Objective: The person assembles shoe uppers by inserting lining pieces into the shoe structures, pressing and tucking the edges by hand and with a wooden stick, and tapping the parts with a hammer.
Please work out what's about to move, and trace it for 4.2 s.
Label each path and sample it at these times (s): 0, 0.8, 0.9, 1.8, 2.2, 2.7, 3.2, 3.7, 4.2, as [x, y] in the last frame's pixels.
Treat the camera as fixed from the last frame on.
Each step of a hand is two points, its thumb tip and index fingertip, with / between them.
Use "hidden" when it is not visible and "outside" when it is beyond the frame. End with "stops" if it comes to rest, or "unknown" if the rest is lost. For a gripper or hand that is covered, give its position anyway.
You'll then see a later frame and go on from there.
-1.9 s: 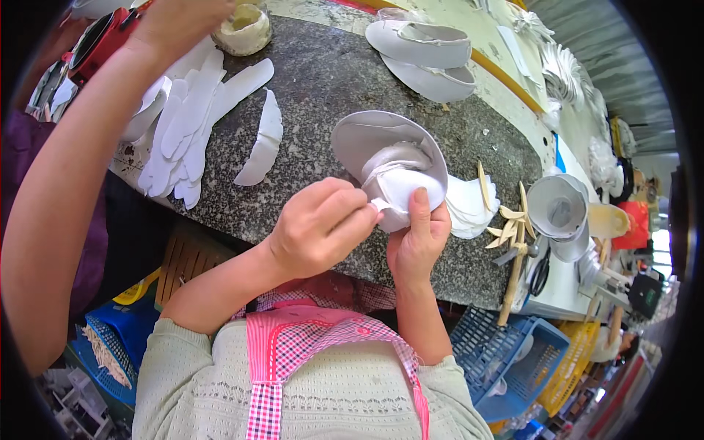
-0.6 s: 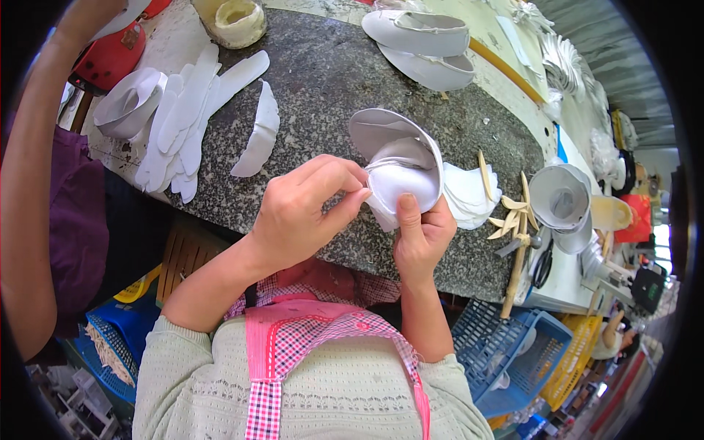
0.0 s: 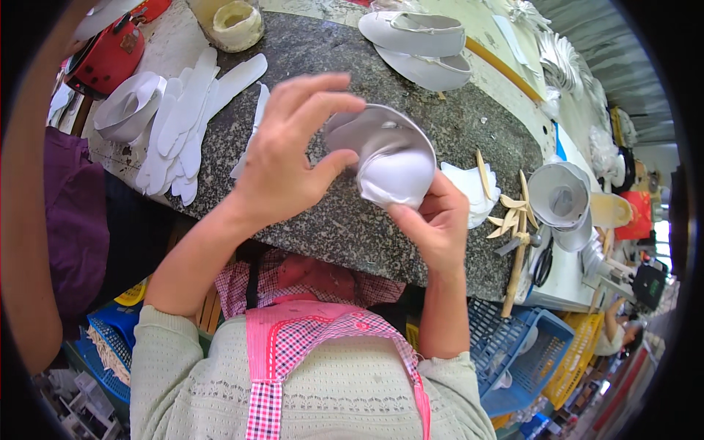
white shoe upper with silver bow: [387, 156] [392, 216] [403, 217] [384, 162] [385, 156] stops
white lining strip: [260, 114] [260, 114] [260, 114] [258, 131] [366, 167] [373, 166] [390, 146] [368, 168] [275, 62]
left hand: [355, 156]/[357, 101] [397, 248]/[395, 216] [390, 253]/[395, 216] [248, 157]/[248, 158] [311, 198]/[316, 197] [285, 187]/[303, 164] [302, 206]/[305, 199] [273, 199]/[278, 185] [214, 125]/[213, 111]
right hand: [391, 206]/[393, 164] [412, 241]/[419, 220] [409, 248]/[419, 225] [410, 160]/[414, 146] [383, 170]/[365, 149] [420, 164]/[396, 141] [442, 168]/[389, 118] [390, 186]/[383, 122] [363, 146]/[387, 94]

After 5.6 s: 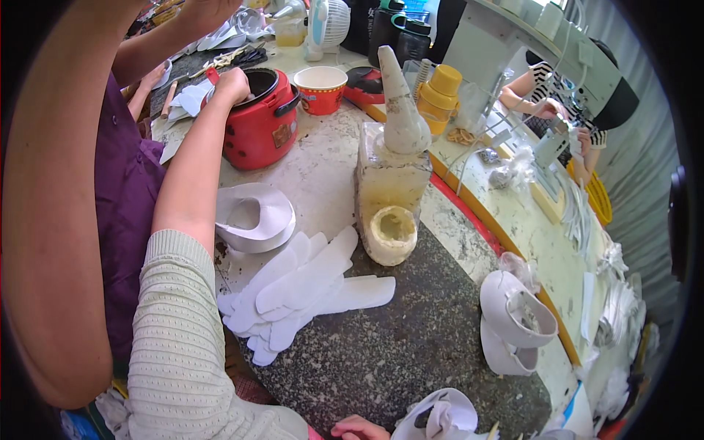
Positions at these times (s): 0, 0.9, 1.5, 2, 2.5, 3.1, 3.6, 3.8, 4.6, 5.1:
white shoe upper with silver bow: [438, 418] [438, 418] [438, 418] [438, 418] [431, 423] outside outside outside outside outside
white lining strip: [251, 97] [247, 89] [244, 84] [211, 81] [377, 311] [374, 365] stops
left hand: [244, 93]/[246, 88] [246, 89]/[241, 84] [215, 76]/[212, 76] [203, 87]/[214, 84] [340, 305]/[341, 292] outside [397, 427]/[435, 418] [414, 438]/[458, 430] outside [428, 432]/[425, 437]
right hand: [343, 434]/[338, 427] [346, 432]/[340, 428] [340, 428]/[336, 419] outside [441, 428]/[458, 417] outside outside outside outside outside

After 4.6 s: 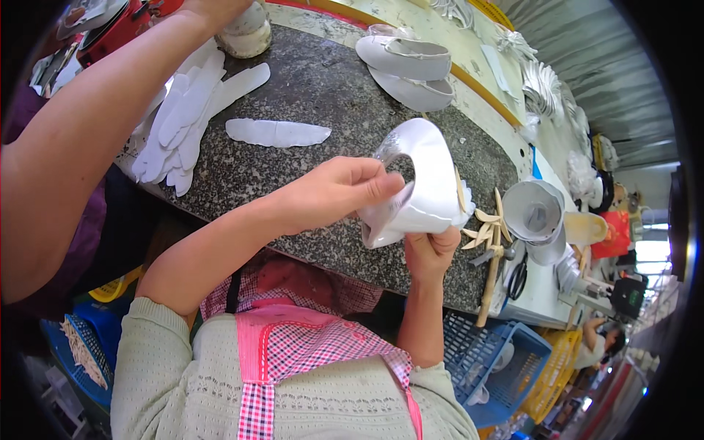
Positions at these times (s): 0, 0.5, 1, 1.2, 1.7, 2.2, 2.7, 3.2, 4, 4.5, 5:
white shoe upper with silver bow: [416, 185] [382, 185] [345, 175] [311, 222] [308, 232] [221, 189] [173, 204] [198, 203] [290, 152] [297, 152] [317, 170]
white lining strip: [278, 133] [278, 133] [278, 133] [278, 133] [278, 133] [278, 133] [270, 133] [318, 155] [420, 193] [411, 205] [345, 190]
left hand: [400, 189]/[388, 206] [359, 150]/[363, 163] [309, 236]/[319, 211] [280, 254]/[301, 231] [288, 253]/[295, 246] [249, 262]/[262, 251] [195, 200]/[199, 197] [234, 260]/[242, 254] [291, 204]/[302, 192] [287, 208]/[297, 195] [289, 215]/[309, 199]
right hand: [410, 224]/[409, 206] [411, 238]/[410, 195] [361, 247]/[352, 239] [341, 261]/[335, 253] [336, 263]/[330, 248] [348, 213]/[351, 185] [289, 146]/[290, 121] [332, 155]/[329, 146] [409, 207]/[420, 188] [409, 232]/[405, 186] [336, 216]/[333, 199]

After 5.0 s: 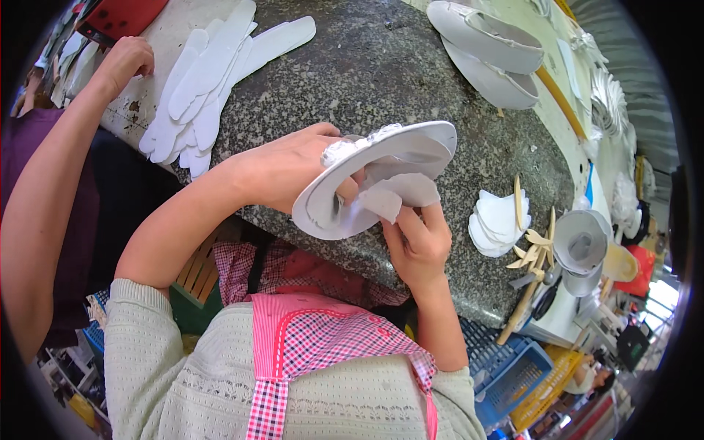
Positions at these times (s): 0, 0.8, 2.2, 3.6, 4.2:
white shoe upper with silver bow: [372, 170] [363, 201] [409, 169] [398, 167] [391, 154]
white lining strip: [400, 191] hidden hidden [392, 193] [391, 175]
left hand: [328, 216]/[355, 201] [323, 208]/[349, 191] [340, 206]/[359, 192] [337, 212]/[363, 196] [338, 216]/[367, 202]
right hand: [385, 221]/[385, 204] [384, 206]/[385, 184] [392, 212]/[394, 194] [404, 170]/[420, 159] [407, 159]/[417, 140]

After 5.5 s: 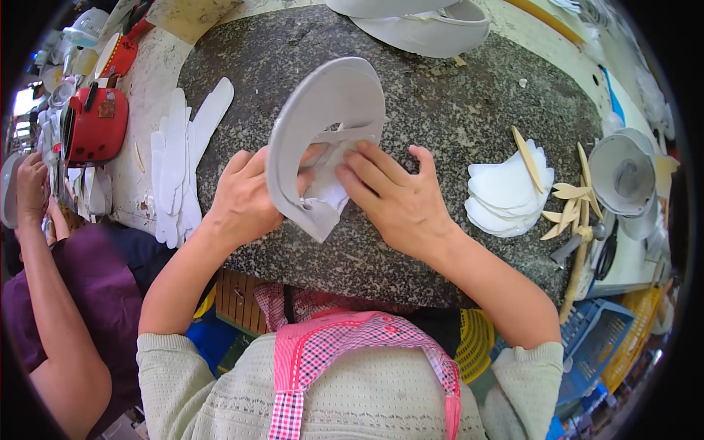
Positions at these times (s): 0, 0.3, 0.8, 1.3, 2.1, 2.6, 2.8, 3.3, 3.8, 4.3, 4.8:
white shoe upper with silver bow: [326, 145] [311, 124] [286, 212] [283, 219] [319, 220] [270, 148] [271, 188] [294, 211] [289, 215] [280, 208] [285, 219]
white lining strip: [333, 181] [327, 173] [311, 227] hidden hidden hidden hidden hidden hidden hidden hidden
left hand: [286, 190]/[307, 174] [277, 190]/[302, 162] [277, 234]/[293, 224] [276, 228]/[283, 212] [254, 268]/[254, 270] [297, 276]/[289, 265] [289, 254]/[285, 236] [298, 256]/[291, 245] [283, 264]/[280, 247] [283, 268]/[285, 246] [286, 269]/[285, 256]
right hand: [369, 201]/[353, 172] [361, 199]/[350, 177] [342, 228]/[329, 210] [345, 233]/[330, 217] [321, 248]/[317, 221] [296, 199]/[308, 189] [296, 225]/[304, 213] [313, 226]/[303, 218] [329, 232]/[304, 222] [349, 236]/[314, 231] [341, 271]/[324, 267]

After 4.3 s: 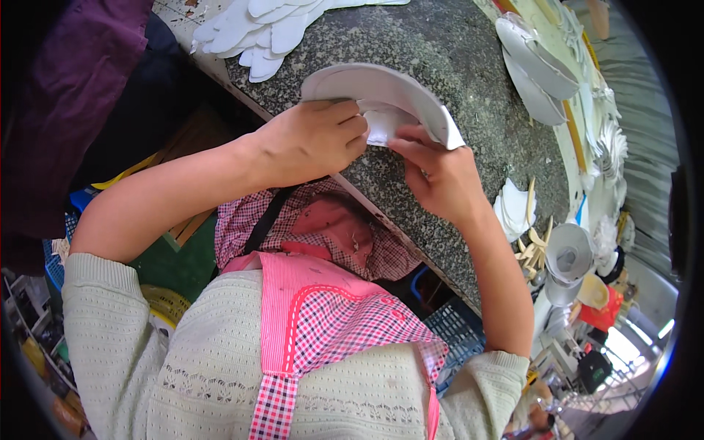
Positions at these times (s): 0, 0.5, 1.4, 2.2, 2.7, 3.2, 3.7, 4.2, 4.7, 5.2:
white shoe upper with silver bow: [385, 101] [387, 113] [357, 75] [384, 96] [504, 114] [536, 195] [544, 185] [537, 159] [424, 111] [463, 161]
wooden-handled hammer: [519, 292] [519, 292] [519, 292] [519, 292] [519, 292] [519, 292] [519, 292] [519, 292] [517, 291] [478, 224]
left hand: [336, 154]/[361, 135] [339, 156]/[348, 143] [354, 93]/[347, 85] [349, 136]/[368, 120] [427, 68]/[432, 35] [542, 224]/[517, 173] [539, 177]/[511, 156] [497, 185]/[517, 160] [413, 158]/[424, 154] [430, 186]/[438, 192]
right hand: [415, 165]/[395, 141] [399, 189]/[392, 175] [378, 163]/[364, 130] [418, 155]/[409, 129] [488, 168]/[494, 156] [549, 222]/[552, 178] [557, 219]/[560, 182] [508, 218]/[526, 201] [513, 295]/[521, 295] [463, 232]/[477, 224]

